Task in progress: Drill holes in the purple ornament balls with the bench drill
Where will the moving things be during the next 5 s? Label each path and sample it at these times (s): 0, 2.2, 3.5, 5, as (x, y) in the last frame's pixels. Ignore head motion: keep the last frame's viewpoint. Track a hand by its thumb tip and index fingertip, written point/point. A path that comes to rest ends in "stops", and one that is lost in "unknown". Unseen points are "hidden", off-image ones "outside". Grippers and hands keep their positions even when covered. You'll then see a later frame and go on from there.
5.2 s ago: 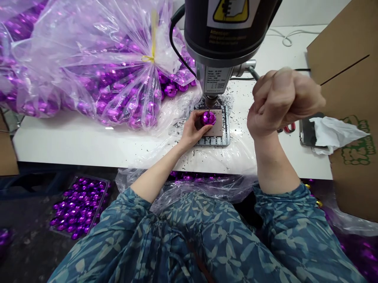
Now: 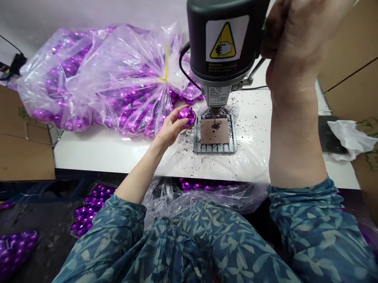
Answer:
drill press feed lever: (258, 67) (256, 70) (250, 88) hidden
purple ornament ball: (187, 116) (215, 128) (214, 128) hidden
left hand: (190, 121)/(188, 109) (220, 136)/(212, 122) (219, 136)/(212, 122) (191, 198)/(202, 192)
right hand: outside outside/(287, 9) (268, 91)/(264, 117) unknown

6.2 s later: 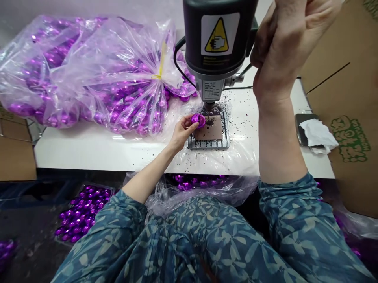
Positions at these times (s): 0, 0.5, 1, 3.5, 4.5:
purple ornament ball: (198, 121) (206, 123) (209, 123) hidden hidden
left hand: (199, 123)/(195, 116) (209, 129)/(201, 118) (213, 131)/(206, 118) (184, 168)/(188, 170) (184, 108)/(190, 113)
right hand: outside/(281, 23) outside/(282, 18) outside/(269, 52) outside/(273, 35) outside/(286, 31)

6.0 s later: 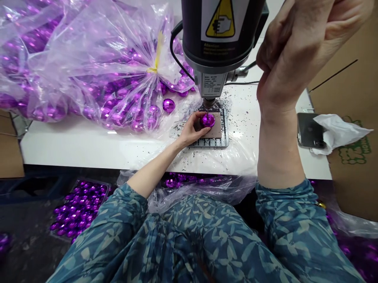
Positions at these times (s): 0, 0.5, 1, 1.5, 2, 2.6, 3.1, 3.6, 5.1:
drill press feed lever: (252, 66) (247, 72) (246, 77) (245, 81) (250, 64) (248, 63) (248, 63) (252, 65) (247, 75)
purple ornament ball: (208, 120) (207, 121) (207, 120) (208, 119) (197, 136) (161, 193) stops
purple ornament ball: (169, 105) (169, 105) (169, 105) (169, 105) (169, 105) (169, 105) (176, 101) (199, 116) (208, 121)
left hand: (212, 129)/(206, 115) (213, 127)/(204, 116) (213, 127)/(204, 116) (213, 127)/(205, 116) (205, 142)/(197, 131) (170, 125)/(175, 126) (178, 98)/(176, 95) (200, 117)/(194, 111) (211, 127)/(204, 116)

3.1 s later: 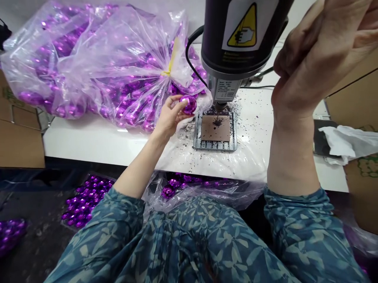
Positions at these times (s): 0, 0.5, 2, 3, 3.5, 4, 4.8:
drill press feed lever: (267, 72) (270, 74) (265, 83) hidden hidden hidden (268, 65)
purple ornament ball: (188, 105) (209, 119) (217, 124) (207, 125) hidden hidden hidden
left hand: (189, 102)/(187, 98) (210, 120)/(204, 114) (220, 131)/(214, 119) (212, 128)/(202, 120) (175, 190)/(178, 184) (187, 110)/(191, 107) (175, 83)/(186, 89)

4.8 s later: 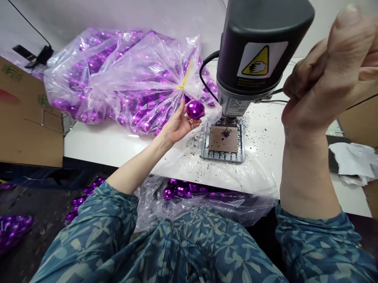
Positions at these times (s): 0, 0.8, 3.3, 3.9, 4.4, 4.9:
drill press feed lever: (278, 91) (278, 96) hidden (259, 88) (240, 81) (240, 80)
purple ornament ball: (195, 109) (201, 132) hidden hidden hidden hidden
left hand: (188, 97)/(197, 103) (195, 118)/(208, 129) (363, 279)/(344, 251) (224, 187)/(229, 182) (188, 105)/(190, 98) (187, 104)/(188, 101)
right hand: (362, 5)/(315, 75) outside/(316, 75) unknown

